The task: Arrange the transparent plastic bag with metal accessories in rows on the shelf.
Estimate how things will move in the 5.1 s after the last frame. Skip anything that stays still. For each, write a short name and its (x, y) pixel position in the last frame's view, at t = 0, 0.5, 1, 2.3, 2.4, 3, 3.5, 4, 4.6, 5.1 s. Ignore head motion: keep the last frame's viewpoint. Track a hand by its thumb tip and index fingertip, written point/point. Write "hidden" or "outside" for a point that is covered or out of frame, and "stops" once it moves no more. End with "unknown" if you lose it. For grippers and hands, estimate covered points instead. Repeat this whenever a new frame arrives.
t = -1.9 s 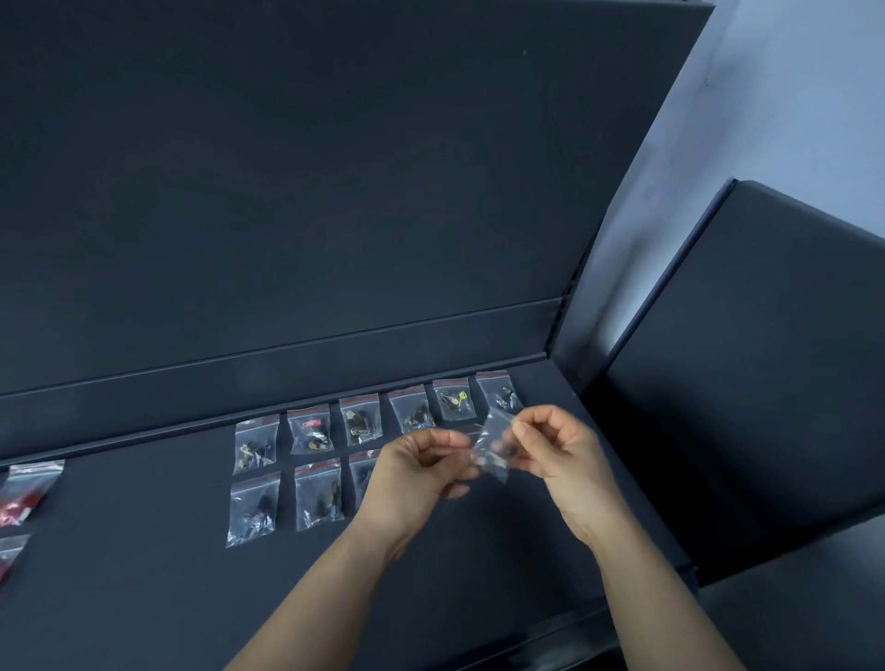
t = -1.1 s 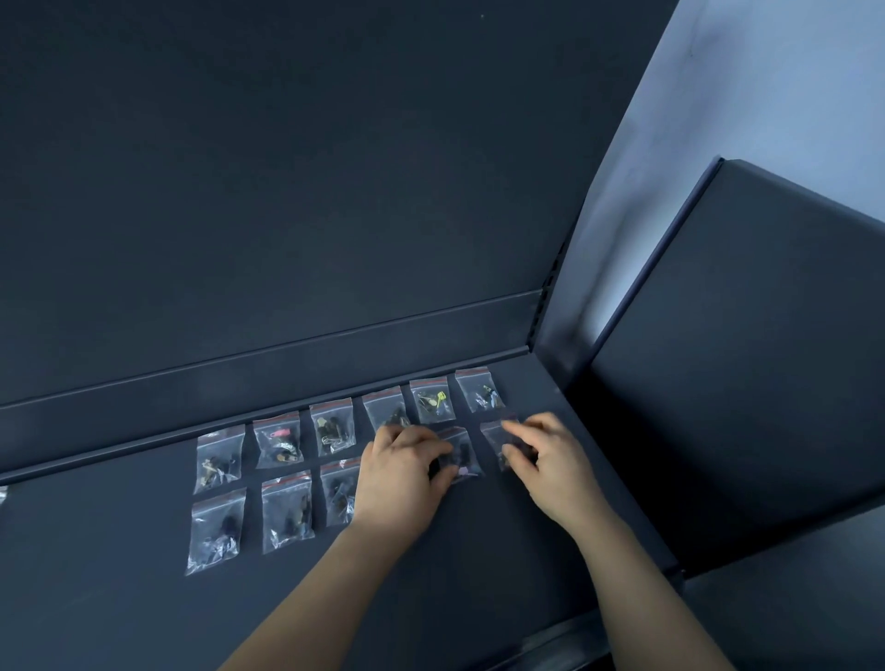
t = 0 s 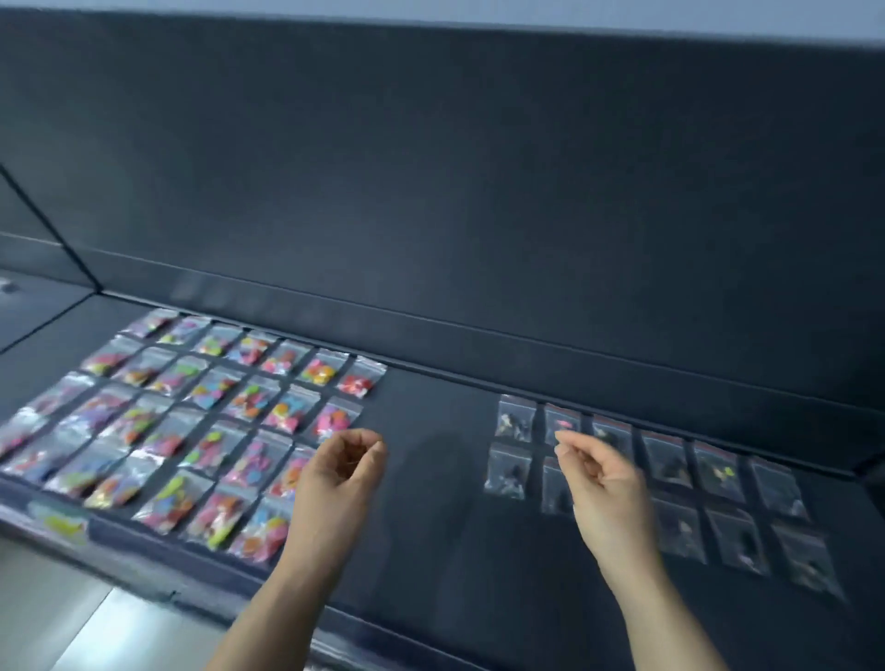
clear zip bag of silver metal parts: hidden hidden hidden outside outside outside outside outside (253, 576) (439, 515)
clear zip bag of dark metal parts: hidden hidden hidden outside outside outside outside outside (261, 562) (497, 570)
left hand: (380, 447)/(384, 452) outside outside outside outside outside outside outside (236, 538)/(277, 522) (425, 527)/(422, 521)
right hand: (562, 447)/(553, 435) (31, 450)/(20, 445) outside outside outside outside outside outside (265, 584)/(290, 592) (473, 523)/(492, 517)

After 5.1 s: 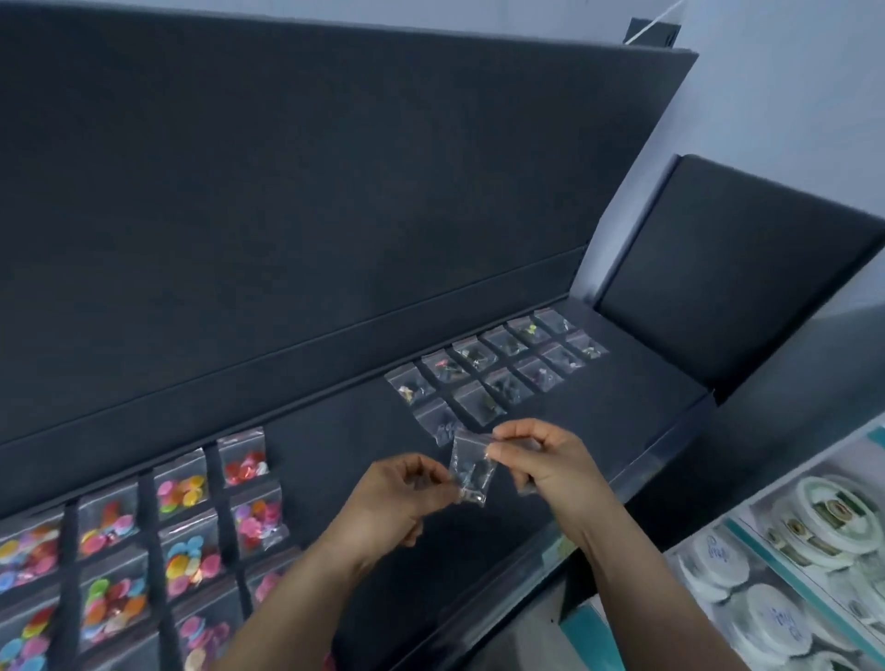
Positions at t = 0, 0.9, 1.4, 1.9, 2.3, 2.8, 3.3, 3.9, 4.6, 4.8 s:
clear zip bag of silver metal parts: (473, 466) (504, 454) (557, 450) stops
clear zip bag of dark metal parts: (526, 463) (526, 440) (523, 424) (515, 422) (526, 426) (526, 415) (522, 414) (533, 417) (522, 410) (519, 412)
left hand: (462, 488)/(452, 489) (486, 464)/(465, 436) (508, 419)/(496, 417) (509, 406)/(512, 422) (522, 411)/(526, 425) (520, 418)/(521, 422) (507, 426)/(513, 430) (500, 448)/(485, 437) (528, 421)/(527, 426) (525, 419)/(531, 425)
right hand: (488, 453)/(492, 440) (505, 411)/(504, 421) (532, 405)/(511, 400) (537, 419)/(531, 412) (535, 401)/(532, 391) (545, 401)/(539, 402) (542, 396)/(540, 399) (537, 393)/(535, 401) (523, 381)/(519, 385) (523, 385)/(520, 389)

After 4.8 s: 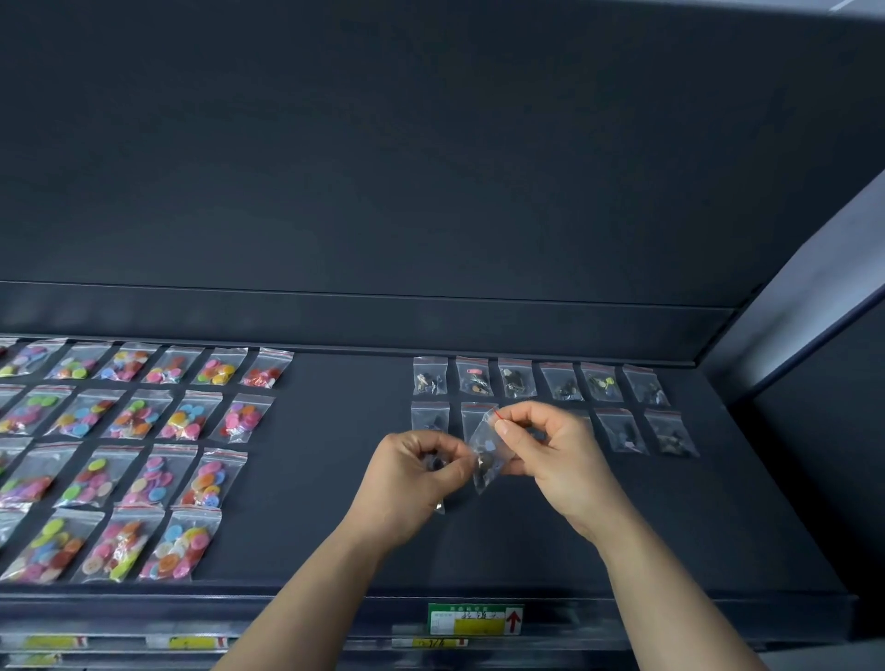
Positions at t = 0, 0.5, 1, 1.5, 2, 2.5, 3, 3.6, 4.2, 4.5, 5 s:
clear zip bag of dark metal parts: (488, 451) (494, 454) (487, 484) (477, 483) (477, 484) (485, 488) stops
clear zip bag of gray metal parts: hidden hidden hidden hidden (401, 467) (468, 448) (514, 453) (533, 495) stops
clear zip bag of pink and metal parts: hidden hidden hidden hidden hidden hidden hidden hidden hidden (460, 460) (557, 438)
left hand: (473, 458)/(473, 467) (479, 452)/(475, 464) (435, 485)/(431, 456) (438, 489)/(435, 460) (407, 456)/(414, 433) (455, 441)/(469, 420) (508, 449)/(492, 451) (489, 482)/(487, 453) (496, 488)/(490, 458) (461, 441)/(479, 419) (539, 429)/(533, 412)
right hand: (497, 422)/(489, 424) (509, 424)/(500, 423) (484, 454)/(479, 436) (479, 488)/(471, 465) (493, 476)/(483, 460) (473, 465)/(470, 465) (525, 468)/(526, 466) (547, 466)/(539, 466) (531, 492)/(536, 460) (548, 473)/(545, 458) (563, 443)/(560, 446)

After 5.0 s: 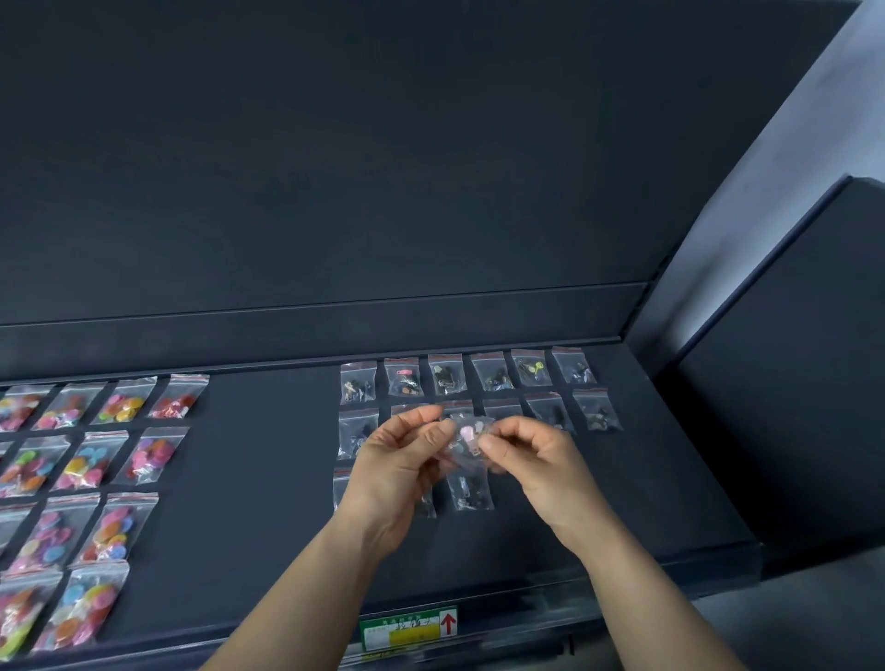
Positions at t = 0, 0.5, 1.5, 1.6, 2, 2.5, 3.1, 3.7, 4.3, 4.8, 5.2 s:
clear zip bag of pink and metal parts: (467, 439) (488, 450) (526, 466) (532, 475) (520, 473) (515, 478) (528, 470) stops
left hand: (454, 430)/(449, 413) (487, 444)/(477, 438) (491, 484)/(486, 458) (469, 474)/(472, 459) (475, 482)/(467, 445) (477, 484)/(473, 447) (225, 487)/(228, 477) outside outside outside outside
right hand: (480, 441)/(476, 444) (502, 452)/(503, 457) (543, 438)/(537, 446) (535, 450)/(531, 460) (526, 451)/(524, 443) (521, 483)/(514, 466) (421, 412)/(410, 406) outside outside outside outside

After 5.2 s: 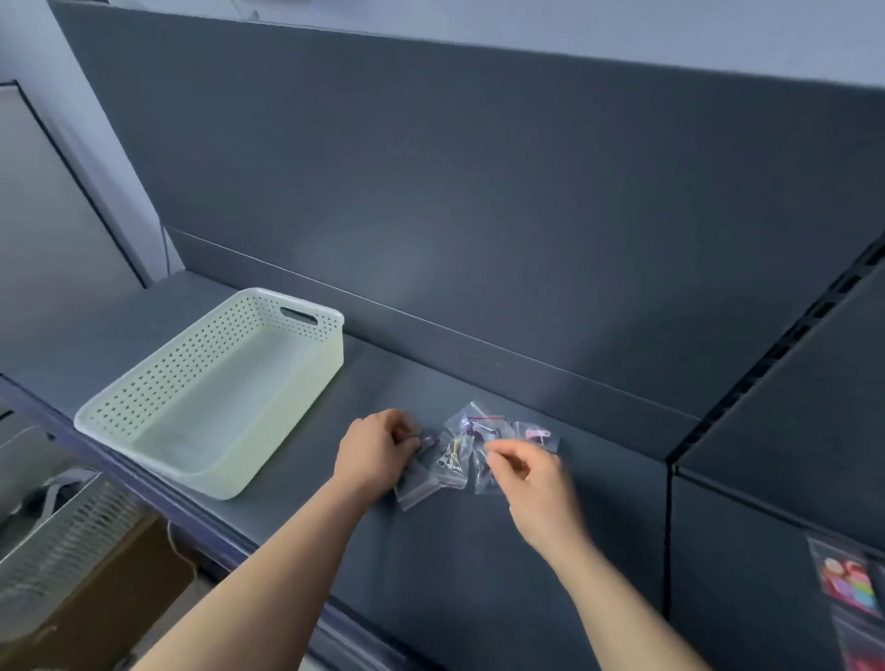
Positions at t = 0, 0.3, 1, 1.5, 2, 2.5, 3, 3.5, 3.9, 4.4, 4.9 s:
clear zip bag of dark metal parts: (488, 473) (489, 473) (492, 474) (527, 489) outside hidden hidden hidden hidden hidden hidden
clear zip bag of gold metal parts: (454, 458) (453, 455) (530, 486) (573, 516) outside hidden hidden hidden hidden hidden hidden
clear zip bag of thin metal parts: (418, 486) (418, 486) (431, 476) (453, 469) outside outside hidden hidden hidden hidden hidden
clear zip bag of small metal parts: (420, 444) (377, 446) (399, 456) (412, 454) (755, 649) outside hidden hidden hidden hidden hidden
left hand: (412, 438)/(414, 435) (371, 429)/(372, 433) (427, 456)/(420, 460) (446, 455)/(430, 460) outside/(787, 670) outside unknown
right hand: (488, 455)/(479, 455) (446, 454)/(450, 437) (489, 477)/(518, 474) (531, 508)/(547, 518) outside unknown

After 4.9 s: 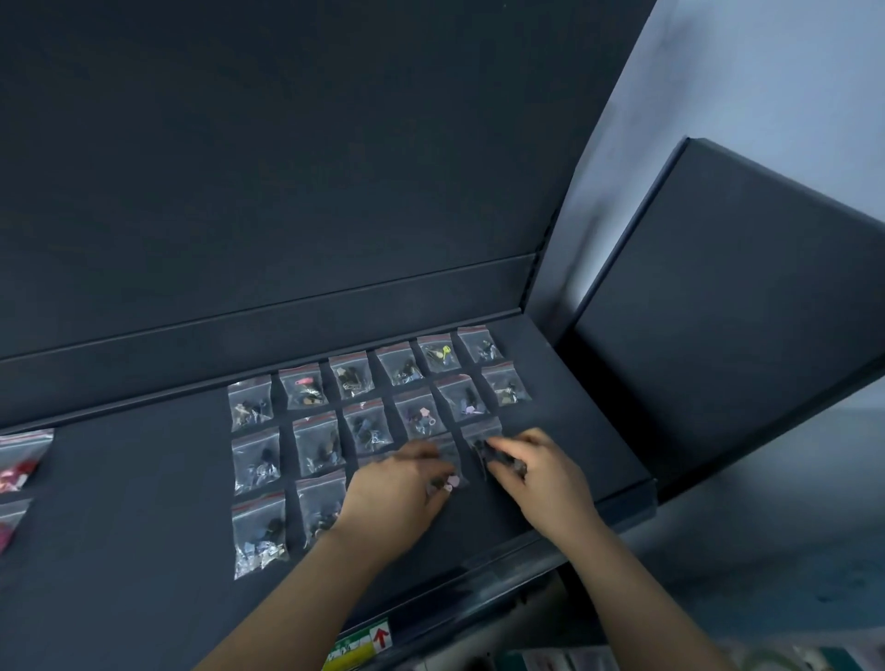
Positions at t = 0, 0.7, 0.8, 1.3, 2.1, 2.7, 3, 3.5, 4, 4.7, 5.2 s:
clear zip bag of gold metal parts: (517, 466) (512, 436) (513, 440) (513, 424) (531, 437) (525, 433) (535, 431) stops
clear zip bag of thin metal parts: hidden (485, 472) (486, 465) (476, 467) (474, 457) (472, 451) (456, 448) (351, 505) (245, 626) (259, 622) (236, 641)
left hand: (455, 475)/(464, 455) (503, 427)/(497, 436) (501, 417)/(497, 425) (502, 423)/(500, 426) (498, 457)/(489, 429) (458, 429)/(474, 414) (436, 452)/(431, 430) (315, 522)/(316, 522) (242, 599)/(234, 612) (254, 594)/(217, 622) (166, 562)/(179, 527)
right hand: (489, 459)/(485, 432) (531, 425)/(532, 416) (532, 429)/(541, 426) (568, 417)/(585, 407) (536, 438)/(538, 417) (533, 423)/(525, 412) (464, 454)/(465, 460) (388, 474)/(379, 475) (260, 574)/(255, 569) (288, 564)/(291, 553) (266, 553)/(261, 559)

